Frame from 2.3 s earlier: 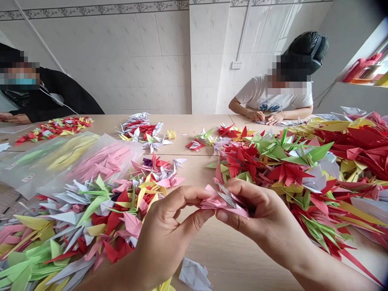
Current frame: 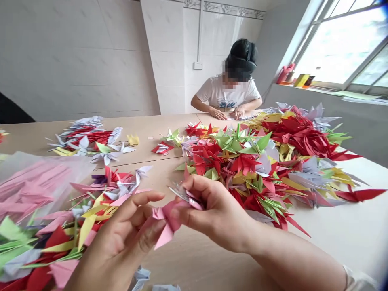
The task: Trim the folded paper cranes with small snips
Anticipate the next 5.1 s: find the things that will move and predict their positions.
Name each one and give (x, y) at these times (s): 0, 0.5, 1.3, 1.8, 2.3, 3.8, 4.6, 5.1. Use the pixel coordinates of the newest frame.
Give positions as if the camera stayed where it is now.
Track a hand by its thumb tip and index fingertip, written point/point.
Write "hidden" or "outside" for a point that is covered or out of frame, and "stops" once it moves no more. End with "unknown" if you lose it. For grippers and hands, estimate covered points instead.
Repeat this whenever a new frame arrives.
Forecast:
small metal snips: (187, 196) (192, 185) (228, 170) (223, 164) (189, 215) (190, 220) (205, 199) (210, 206)
pink paper crane: (169, 218) (172, 208) (212, 156) stops
white paper crane: hidden hidden hidden hidden hidden (165, 199) (169, 213) (171, 217)
right hand: (160, 225)/(180, 205) (176, 191)/(185, 190) (220, 168)/(217, 168) (216, 169)/(212, 166) (182, 223)/(188, 233) (178, 226)/(188, 235) (187, 211)/(185, 204) (202, 226)/(194, 206)

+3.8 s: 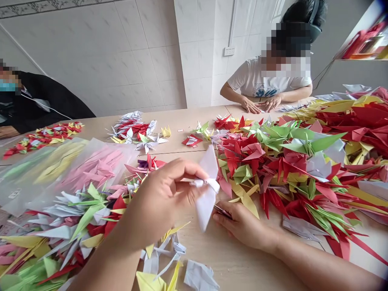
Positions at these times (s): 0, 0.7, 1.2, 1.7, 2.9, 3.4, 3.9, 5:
small metal snips: (222, 211) (249, 194) (254, 202) (240, 206) (239, 209) (239, 210) (240, 207) (238, 207)
white paper crane: (207, 188) (211, 201) (213, 205) (216, 205) (217, 212) (218, 211) stops
left hand: (206, 178)/(207, 179) (209, 203)/(215, 198) (206, 209)/(219, 201) (209, 211)/(215, 203) (211, 215)/(217, 211) (215, 210)/(220, 209) (211, 209)/(216, 208) (211, 210)/(218, 209)
right hand: (210, 214)/(219, 225) (230, 202)/(225, 195) (244, 220)/(234, 198) (238, 215)/(234, 209) (244, 214)/(234, 212) (243, 215)/(234, 213) (242, 212)/(236, 210) (245, 210)/(241, 211)

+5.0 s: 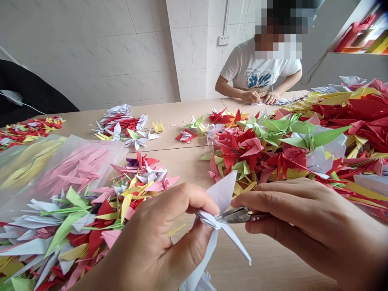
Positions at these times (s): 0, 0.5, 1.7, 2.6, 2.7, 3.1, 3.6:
right hand: (248, 220)/(243, 219) (249, 221)/(243, 219) (250, 224)/(242, 221) (245, 226)/(235, 219) (245, 227)/(234, 221) (247, 224)/(235, 216) (252, 221)/(243, 220)

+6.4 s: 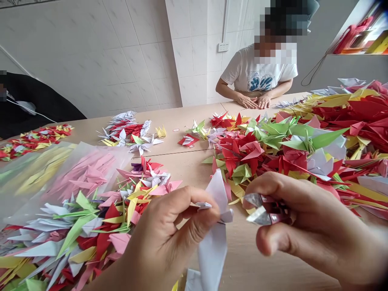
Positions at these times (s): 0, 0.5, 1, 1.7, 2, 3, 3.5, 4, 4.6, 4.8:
small metal snips: (268, 210) (260, 204) (259, 208) (264, 200) (264, 198) (268, 184) (281, 182) (278, 178) (275, 180) (271, 186)
white paper crane: (215, 217) (221, 212) (223, 210) (226, 206) (226, 205) (234, 221) (240, 233) (237, 231) (238, 228) (237, 222)
left hand: (220, 209)/(220, 226) (216, 203)/(224, 205) (225, 207)/(219, 216) (218, 201)/(222, 205) (215, 203)/(221, 204) (226, 232)/(239, 234) unknown
right hand: (242, 242)/(251, 217) (228, 214)/(243, 226) (231, 212)/(242, 224) (235, 204)/(248, 218) (237, 202)/(252, 218) (240, 195)/(227, 194) (250, 203)/(245, 203) (254, 198)/(246, 201) (247, 193)/(245, 205) (238, 186)/(265, 206)

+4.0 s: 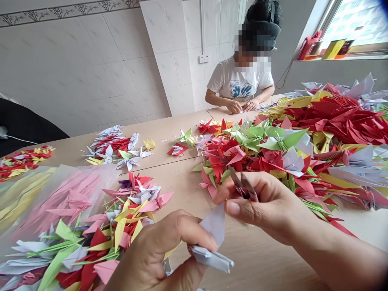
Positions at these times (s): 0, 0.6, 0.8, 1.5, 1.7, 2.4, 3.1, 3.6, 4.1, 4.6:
small metal snips: (244, 186) (243, 187) (243, 192) (244, 185) (245, 179) (240, 196) (230, 207) (226, 209) (229, 209) (230, 215)
white paper crane: (212, 242) (216, 238) (216, 232) (215, 237) (209, 234) (208, 241) (223, 242) (222, 238) (227, 240) (228, 243)
left hand: (214, 258)/(214, 257) (203, 241)/(219, 245) (199, 238)/(223, 231) (200, 240)/(217, 242) (204, 245)/(211, 247) (215, 229)/(211, 211) (203, 216)/(206, 224) (203, 219)/(203, 231) (204, 219)/(212, 229) (205, 217)/(211, 229)
right hand: (223, 208)/(220, 211) (218, 203)/(223, 213) (214, 196)/(241, 212) (215, 189)/(239, 204) (222, 187)/(223, 196) (215, 215)/(223, 223) (199, 227)/(224, 229) (199, 230)/(226, 229) (202, 230)/(229, 226) (212, 229)/(234, 232)

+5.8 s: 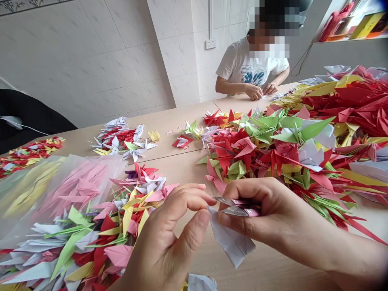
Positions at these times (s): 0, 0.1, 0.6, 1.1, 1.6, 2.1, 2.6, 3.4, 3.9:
small metal snips: (239, 208) (239, 209) (238, 211) (231, 221) (231, 217) (231, 214) (249, 171) (210, 217) (199, 228)
white paper crane: (230, 238) (230, 239) (228, 241) (228, 250) (226, 245) (227, 243) (233, 179) (272, 120) (272, 120)
left hand: (206, 207)/(220, 212) (206, 208)/(219, 214) (195, 202)/(218, 203) (212, 212)/(214, 228) (201, 207)/(216, 212) (208, 208)/(214, 219) (189, 202)/(193, 210) (156, 171)/(158, 167) (160, 177)/(158, 173)
right hand: (221, 222)/(238, 227) (222, 224)/(238, 228) (218, 226)/(243, 230) (220, 239)/(235, 240) (219, 233)/(237, 232) (218, 228)/(239, 231) (236, 179)/(244, 185) (227, 210)/(220, 219) (212, 236)/(213, 228)

